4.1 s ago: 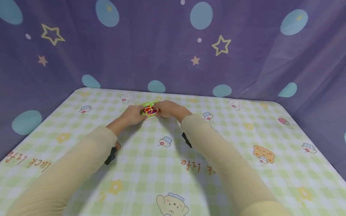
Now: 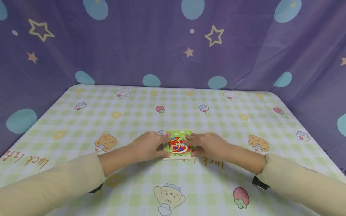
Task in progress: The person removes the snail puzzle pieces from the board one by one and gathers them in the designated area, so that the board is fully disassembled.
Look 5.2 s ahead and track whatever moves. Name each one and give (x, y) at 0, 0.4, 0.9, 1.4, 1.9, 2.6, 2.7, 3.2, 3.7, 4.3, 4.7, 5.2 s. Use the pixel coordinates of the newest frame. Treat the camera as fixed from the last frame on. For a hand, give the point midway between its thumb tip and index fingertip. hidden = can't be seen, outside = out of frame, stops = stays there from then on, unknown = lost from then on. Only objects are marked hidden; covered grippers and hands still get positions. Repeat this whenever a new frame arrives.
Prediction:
right hand: (183, 149) (184, 152) (183, 151) (183, 152) (186, 149) (183, 140) stops

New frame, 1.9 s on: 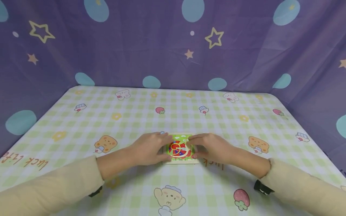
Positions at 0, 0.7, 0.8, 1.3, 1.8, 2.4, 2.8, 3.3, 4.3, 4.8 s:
left hand: (170, 150) (177, 153) stops
right hand: (186, 151) (183, 141) (183, 141) (183, 140) (184, 140) (184, 140) (184, 140) (184, 139) (184, 137) (183, 137)

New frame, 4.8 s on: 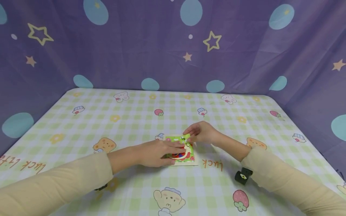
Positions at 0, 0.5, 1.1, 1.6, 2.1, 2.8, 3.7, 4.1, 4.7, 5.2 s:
green corner puzzle piece: (185, 138) (185, 138) (186, 138) (190, 137) (200, 136) (214, 133) (221, 134) (227, 133) (231, 135) (232, 136)
right hand: (182, 138) (182, 138) (183, 137) (187, 136) (196, 134) (210, 132) (216, 132) (221, 132) (226, 135) (226, 135)

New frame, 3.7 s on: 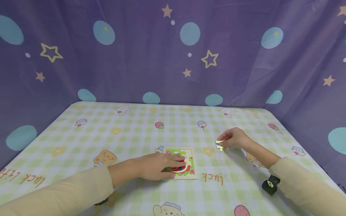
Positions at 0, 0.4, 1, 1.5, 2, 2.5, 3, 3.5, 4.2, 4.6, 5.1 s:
green corner puzzle piece: (220, 145) (226, 144) (230, 146) (231, 147) stops
right hand: (215, 143) (220, 143) (225, 146) (225, 146) (222, 142) (203, 144) (184, 152) (180, 154) (179, 152) (178, 151) (176, 150)

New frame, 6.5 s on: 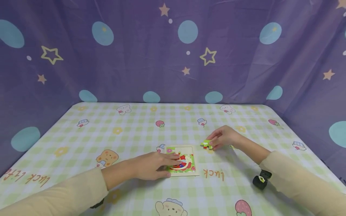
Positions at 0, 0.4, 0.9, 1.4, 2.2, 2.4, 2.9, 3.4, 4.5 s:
green and red edge puzzle piece: (207, 145) (214, 143) (218, 144) stops
right hand: (204, 143) (210, 142) (214, 143) (214, 143) (214, 142) (213, 140) (195, 144) (175, 151) (170, 151)

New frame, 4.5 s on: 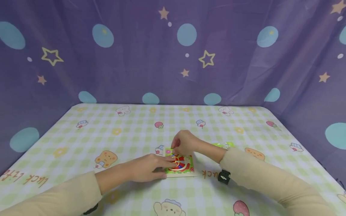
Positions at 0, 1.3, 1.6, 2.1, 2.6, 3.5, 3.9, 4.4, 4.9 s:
puzzle piece with pink flower: (169, 151) (168, 150) (170, 147) (178, 148) (190, 148) (202, 145) (202, 145) (202, 145) (204, 147)
right hand: (169, 151) (163, 150) (165, 146) (173, 146) (186, 146) (197, 142) stops

